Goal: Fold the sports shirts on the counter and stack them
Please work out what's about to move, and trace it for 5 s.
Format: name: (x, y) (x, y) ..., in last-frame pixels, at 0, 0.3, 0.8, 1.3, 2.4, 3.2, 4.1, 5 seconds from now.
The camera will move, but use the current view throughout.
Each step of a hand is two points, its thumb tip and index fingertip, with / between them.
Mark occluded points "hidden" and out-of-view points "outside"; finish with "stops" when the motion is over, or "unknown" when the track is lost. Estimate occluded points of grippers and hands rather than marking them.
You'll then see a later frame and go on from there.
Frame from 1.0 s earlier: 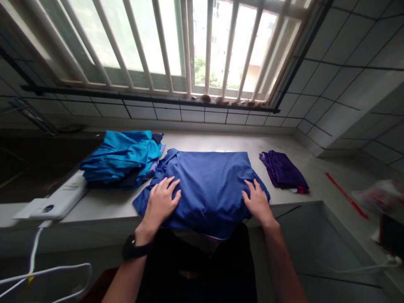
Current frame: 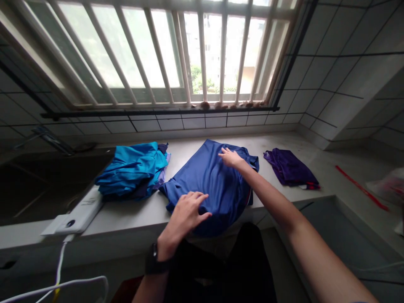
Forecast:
navy blue polo shirt: (211, 185) (213, 186) (217, 185) (219, 186) (217, 167) (217, 172) (214, 173) (216, 190)
left hand: (210, 212)/(210, 197) (194, 204)/(189, 193) (194, 220)/(195, 200) (185, 220)/(188, 205) (187, 153)/(181, 148) (197, 169)/(197, 166) (198, 173)/(192, 172) (185, 221)/(202, 207)
right hand: (218, 162)/(216, 157) (229, 189)/(231, 177) (240, 225)/(231, 201) (252, 213)/(242, 206) (248, 145)/(249, 145) (224, 167)/(217, 152) (220, 165)/(221, 156) (232, 215)/(222, 217)

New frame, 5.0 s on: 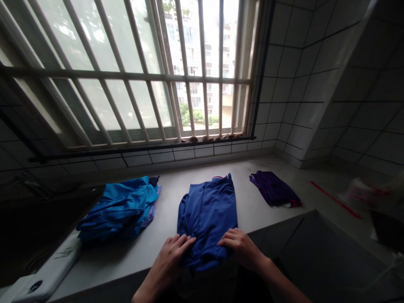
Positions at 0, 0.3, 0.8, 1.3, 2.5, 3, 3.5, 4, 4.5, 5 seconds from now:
navy blue polo shirt: (208, 221) (210, 210) (207, 208) (204, 212) (109, 211) (111, 211) (110, 210) (115, 208) stops
purple jersey with pink-striped sleeve: (275, 188) (275, 188) (275, 188) (275, 188) (275, 188) (275, 188) (275, 188) (275, 188) (269, 184) (208, 188)
left hand: (177, 263)/(195, 243) (177, 216)/(189, 202) (200, 207)/(198, 199) (193, 213)/(184, 204) (141, 192)/(131, 192) (146, 192)/(133, 194) (146, 190)/(134, 191) (200, 204)/(206, 198) (199, 204)/(205, 198) (203, 202)/(199, 192)
right hand: (227, 248)/(217, 251) (233, 207)/(227, 205) (219, 209)/(215, 203) (219, 203)/(218, 192) unknown

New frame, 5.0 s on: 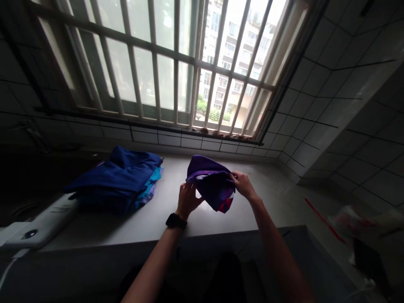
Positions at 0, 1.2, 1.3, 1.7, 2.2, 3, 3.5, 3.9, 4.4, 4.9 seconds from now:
purple jersey with pink-striped sleeve: (212, 181) (201, 191) stops
left hand: (203, 192)/(201, 182) (194, 190)/(194, 181) (193, 191)/(194, 181) (201, 191)/(199, 183) (204, 193)/(202, 192) (203, 194)/(204, 192) (206, 194)/(204, 192) stops
right hand: (228, 173)/(228, 179) (208, 178)/(207, 183) (210, 178)/(209, 183) (203, 183)/(205, 184) stops

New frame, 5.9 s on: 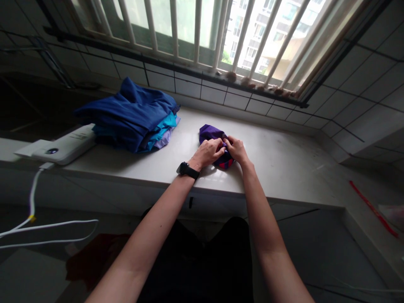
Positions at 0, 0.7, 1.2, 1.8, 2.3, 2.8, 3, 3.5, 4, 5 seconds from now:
purple jersey with pink-striped sleeve: (218, 146) (217, 147) (218, 147) (217, 147) (217, 148) (237, 145) (228, 149) (222, 149) (223, 149) (221, 147)
left hand: (224, 148)/(222, 149) (222, 150)/(221, 150) (222, 150)/(221, 151) (222, 150)/(221, 151) (208, 138)/(212, 137) (218, 144)/(215, 136) (220, 149)/(220, 142) (208, 136)/(210, 133) (217, 146)/(216, 141) (211, 136)/(214, 135)

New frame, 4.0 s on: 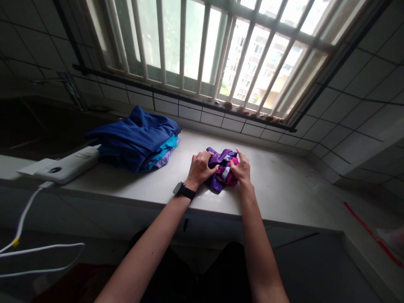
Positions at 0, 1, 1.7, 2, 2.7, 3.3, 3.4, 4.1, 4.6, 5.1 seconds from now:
purple jersey with pink-striped sleeve: (221, 169) (218, 167) (217, 169) (213, 174) (220, 171) (216, 173) (215, 173) (199, 173) (220, 182) (243, 216)
left hand: (215, 166)/(214, 162) (210, 157)/(212, 156) (203, 151)/(206, 148) (211, 157)/(212, 154) (223, 172)/(221, 159) (218, 174)/(217, 175) (218, 175)/(215, 178) (221, 130)/(210, 137) (225, 136)/(215, 145) (231, 192)/(210, 186)
right hand: (232, 162)/(231, 154) (239, 155)/(241, 154) (241, 155)/(241, 148) (222, 169)/(218, 162) (240, 154)/(236, 158) (228, 158)/(229, 166) (224, 160)/(226, 167) (262, 125)/(253, 134) (259, 127)/(250, 133) (253, 149)/(246, 131)

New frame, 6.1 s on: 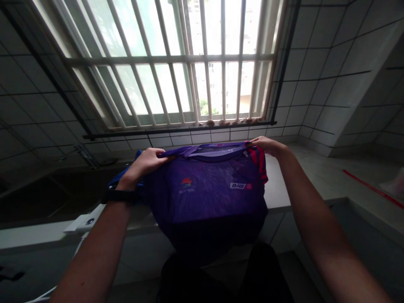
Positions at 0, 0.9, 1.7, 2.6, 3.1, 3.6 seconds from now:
purple jersey with pink-striped sleeve: (207, 198) (194, 199) (212, 202) stops
left hand: (177, 160)/(170, 164) (169, 147)/(171, 146) (211, 184)/(208, 177) (211, 184)/(208, 177) (211, 184)/(208, 176) (202, 182)/(199, 174)
right hand: (241, 150)/(245, 150) (245, 174)/(241, 176) (260, 174)/(264, 175) (285, 173)/(286, 167) unknown

